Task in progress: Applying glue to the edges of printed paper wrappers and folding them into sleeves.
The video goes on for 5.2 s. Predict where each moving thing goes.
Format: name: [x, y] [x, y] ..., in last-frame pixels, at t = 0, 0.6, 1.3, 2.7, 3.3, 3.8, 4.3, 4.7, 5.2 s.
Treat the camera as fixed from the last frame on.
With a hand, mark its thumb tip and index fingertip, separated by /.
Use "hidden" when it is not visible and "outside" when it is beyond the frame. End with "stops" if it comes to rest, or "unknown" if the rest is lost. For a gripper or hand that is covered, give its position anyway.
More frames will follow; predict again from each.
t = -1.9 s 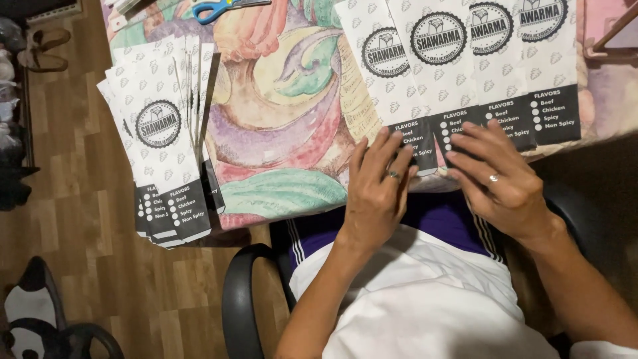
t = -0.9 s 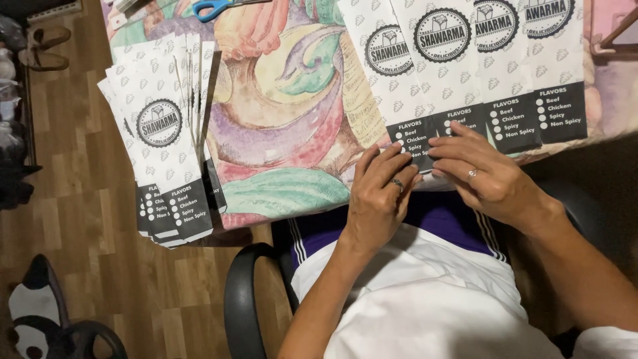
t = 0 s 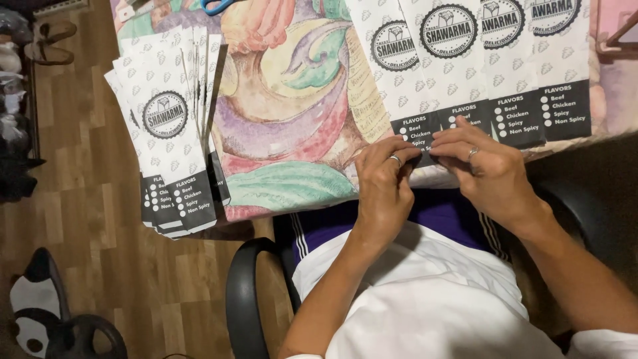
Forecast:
printed shawarma paper wrapper: hidden hidden hidden [320, 76] [330, 79] [322, 90] [443, 57] [456, 5] [358, 93]
printed shawarma paper wrapper: hidden hidden hidden [260, 87] [268, 79] [264, 79] [243, 77] [230, 97] [239, 96]
left hand: [402, 168]/[420, 150] [404, 170]/[417, 148] [402, 180]/[418, 150] [383, 160]/[382, 136] [291, 111]/[246, 102] [259, 111]/[243, 108] [248, 116]/[238, 121] [261, 128]/[233, 124] [362, 122]/[317, 90]
right hand: [440, 155]/[432, 150] [467, 154]/[459, 136] [432, 169]/[422, 159] [434, 166]/[422, 159] [403, 171]/[396, 157] [367, 183]/[355, 184] [559, 44]/outside [570, 79]/[553, 39] [389, 198]/[388, 193]

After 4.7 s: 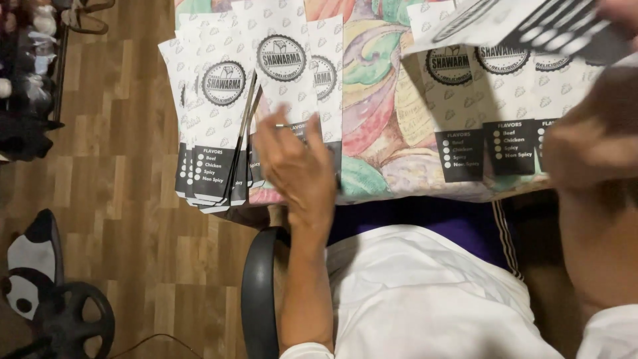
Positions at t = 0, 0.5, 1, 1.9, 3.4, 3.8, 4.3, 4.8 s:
printed shawarma paper wrapper: [518, 25] [410, 96] [406, 89] [412, 89] stops
printed shawarma paper wrapper: [327, 100] [327, 100] [327, 100] [327, 100] [338, 99] [336, 101] [357, 95] [371, 98]
left hand: [314, 115]/[287, 107] [411, 124]/[372, 87] [400, 120]/[383, 93] [422, 191]/[420, 182] [344, 164]/[337, 162] [333, 181]/[333, 171] [373, 170]/[372, 163] [402, 191]/[389, 169]
right hand: [629, 109]/[622, 67] [435, 199]/[435, 194] [430, 195]/[438, 174] [435, 188]/[436, 179] [436, 178]/[438, 177] [435, 180]/[437, 178] [436, 180]/[435, 179] [443, 181]/[431, 174]

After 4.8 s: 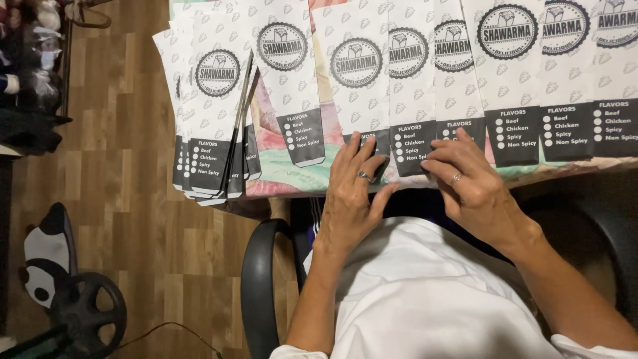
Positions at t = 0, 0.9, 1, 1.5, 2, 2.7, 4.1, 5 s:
printed shawarma paper wrapper: [289, 74] [289, 74] [289, 74] [289, 74] [289, 74] [286, 77] [240, 70] [313, 92]
left hand: [397, 182]/[383, 160] [370, 182]/[367, 173] [368, 184]/[365, 174] [365, 182]/[361, 177] [370, 174]/[359, 172] [317, 158]/[307, 134] [241, 98]/[236, 87] [329, 127]/[315, 110]
right hand: [439, 172]/[426, 165] [372, 179]/[375, 174] [372, 179]/[375, 176] [373, 179]/[377, 179] [376, 173]/[381, 172] [385, 172]/[374, 167] [401, 177]/[371, 167] [399, 175]/[369, 167]

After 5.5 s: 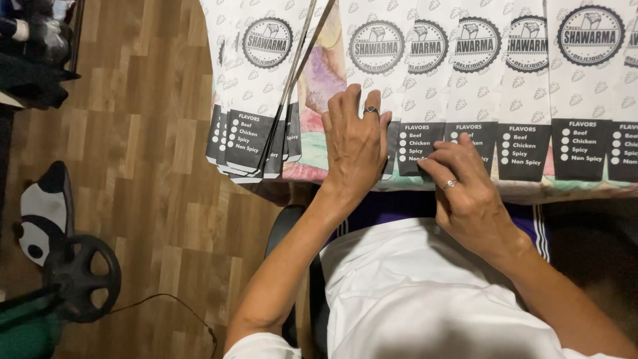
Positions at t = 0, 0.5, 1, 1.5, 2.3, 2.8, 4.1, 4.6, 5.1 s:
printed shawarma paper wrapper: hidden hidden hidden hidden [260, 68] [288, 66] [328, 75] stops
left hand: [385, 113]/[374, 95] [366, 183]/[367, 170] [368, 174]/[366, 169] [368, 167]/[364, 165] [258, 119]/[260, 125] [296, 118]/[270, 110] [341, 126]/[320, 124] [341, 131]/[337, 102] [326, 161]/[323, 151]
right hand: [448, 175]/[423, 162] [387, 184]/[389, 174] [378, 171]/[382, 171] [384, 169]/[386, 168] [387, 170]/[386, 171] [388, 169]/[387, 171] [384, 170]/[385, 171] [386, 169]/[382, 169] [387, 170]/[378, 169]

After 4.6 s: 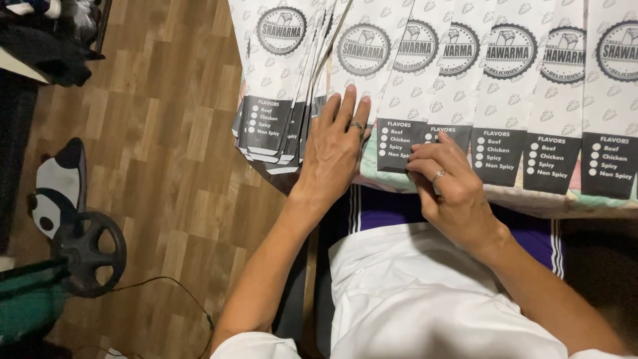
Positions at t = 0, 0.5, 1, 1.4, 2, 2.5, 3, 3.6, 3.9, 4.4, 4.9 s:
left hand: [367, 127]/[366, 98] [350, 155]/[349, 145] [346, 170]/[347, 161] [346, 168]/[345, 163] [352, 161]/[344, 156] [333, 160]/[348, 155] [348, 171]/[375, 154] [574, 167]/[605, 160] outside outside outside
right hand: [410, 168]/[407, 167] [412, 169]/[403, 167] [354, 172]/[359, 166] [353, 169]/[360, 168] [362, 164]/[364, 162] [364, 165]/[364, 163] [441, 163]/[442, 158] outside outside outside outside

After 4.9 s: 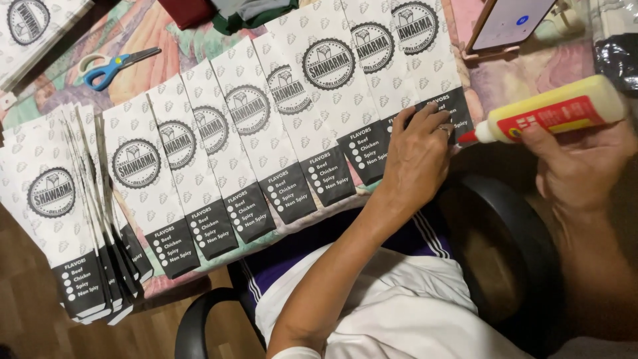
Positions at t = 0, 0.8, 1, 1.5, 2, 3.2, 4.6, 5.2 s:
white glue bottle with red nozzle: [550, 114] [537, 124] [567, 116] [539, 124] [545, 120] [503, 130] [524, 127] [468, 146]
left hand: [450, 147]/[448, 135] [448, 160]/[447, 133] [456, 154]/[448, 133] [435, 142]/[447, 132] [423, 143]/[445, 127] [413, 166]/[409, 153] [397, 159]/[410, 142] [377, 183]/[373, 163]
right hand: [525, 123]/[574, 97] [510, 131]/[560, 110] [546, 122]/[591, 100] [517, 132]/[573, 111] [520, 127]/[569, 105] [480, 137]/[518, 118] [503, 132]/[544, 109] [453, 156]/[489, 135]

